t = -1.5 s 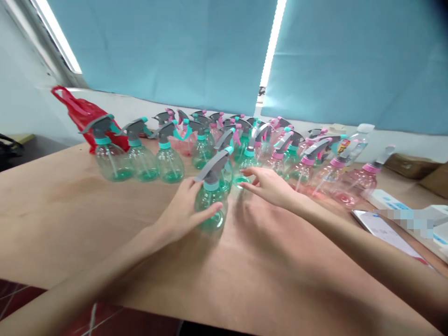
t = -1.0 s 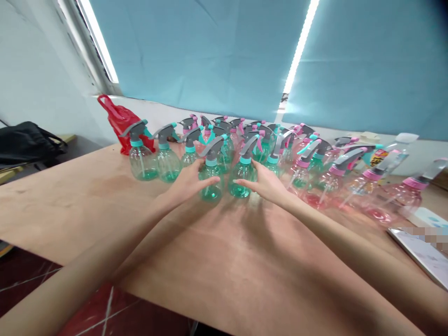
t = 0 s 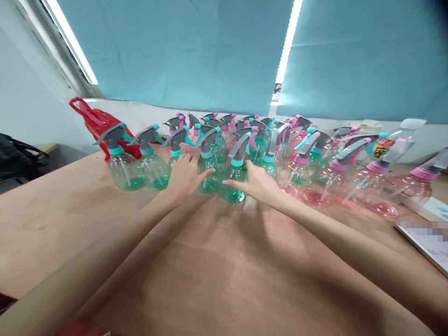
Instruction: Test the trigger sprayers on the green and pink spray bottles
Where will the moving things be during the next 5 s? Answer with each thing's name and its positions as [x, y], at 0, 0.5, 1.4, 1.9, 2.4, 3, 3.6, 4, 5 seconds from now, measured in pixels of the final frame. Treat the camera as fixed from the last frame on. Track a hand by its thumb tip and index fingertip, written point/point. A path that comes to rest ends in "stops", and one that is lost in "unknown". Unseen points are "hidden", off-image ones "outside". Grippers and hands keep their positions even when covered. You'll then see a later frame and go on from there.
green spray bottle with grey trigger head: [237, 173] [245, 194] [302, 211] [286, 191] [282, 191] [282, 193] [286, 191] stops
left hand: [213, 170]/[201, 160] [228, 197]/[216, 171] [308, 197]/[322, 179] [292, 180]/[299, 165] [289, 182]/[298, 168] [288, 184]/[294, 176] [292, 183]/[297, 174] [291, 181]/[294, 174] [294, 180]/[296, 171]
right hand: [225, 182]/[240, 173] [232, 207]/[249, 192] [298, 247]/[292, 203] [305, 235]/[295, 213] stops

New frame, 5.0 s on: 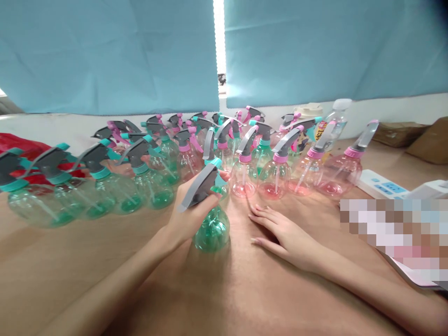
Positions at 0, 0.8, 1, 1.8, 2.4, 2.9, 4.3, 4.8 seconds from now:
left hand: [222, 194]/[226, 181] [218, 198]/[222, 195] [218, 199]/[221, 195] [220, 197]/[226, 187] [221, 197]/[222, 192] [221, 197]/[225, 190] [218, 198]/[222, 192] [220, 196]/[220, 196]

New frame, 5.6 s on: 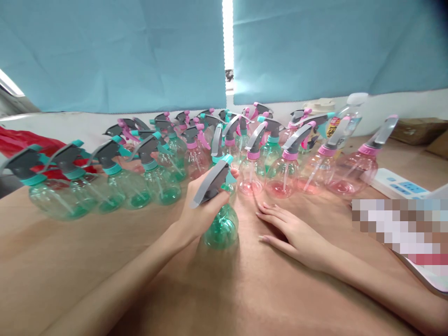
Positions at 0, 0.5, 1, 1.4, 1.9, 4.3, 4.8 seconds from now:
green spray bottle with grey trigger head: [220, 209] [219, 209] [218, 212] [222, 213] [223, 213] [226, 217] [226, 218]
left hand: [228, 193]/[233, 185] [226, 193]/[231, 188] [228, 195]/[231, 196] [233, 197]/[231, 195] [236, 195]/[240, 184] [236, 205]/[239, 199] [239, 209]/[253, 185]

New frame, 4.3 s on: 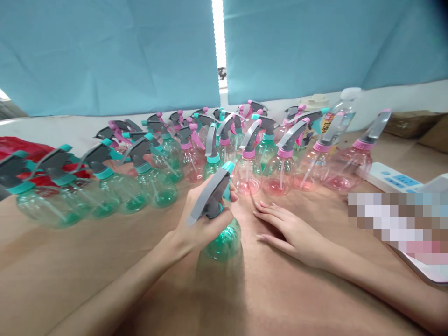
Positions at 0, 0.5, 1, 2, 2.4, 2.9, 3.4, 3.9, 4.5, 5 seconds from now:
green spray bottle with grey trigger head: [220, 220] [221, 221] [204, 203] [184, 180] [183, 176] stops
green spray bottle with grey trigger head: [213, 167] [213, 167] [213, 167] [213, 167] [213, 167] [213, 170] [214, 172] [230, 223] [231, 258] [219, 225]
left hand: [231, 207]/[233, 200] [234, 211]/[248, 185] unknown

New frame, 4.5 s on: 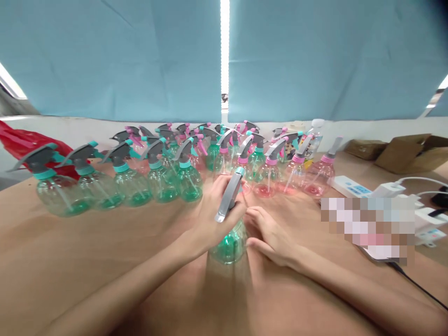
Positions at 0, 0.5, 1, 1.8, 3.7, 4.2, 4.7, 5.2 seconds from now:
green spray bottle with grey trigger head: [228, 224] [220, 206] [220, 204] [218, 205] [214, 204] [215, 203] stops
left hand: [237, 201]/[239, 197] [229, 190]/[233, 176] [229, 190]/[230, 182] [225, 192]/[230, 191] [223, 191]/[227, 187] [225, 189]/[225, 190] [224, 190]/[228, 187] [226, 191]/[233, 176]
right hand: [245, 242]/[239, 213] [252, 254]/[244, 219] [245, 246]/[238, 217] [243, 236]/[237, 216] [224, 210]/[216, 208] stops

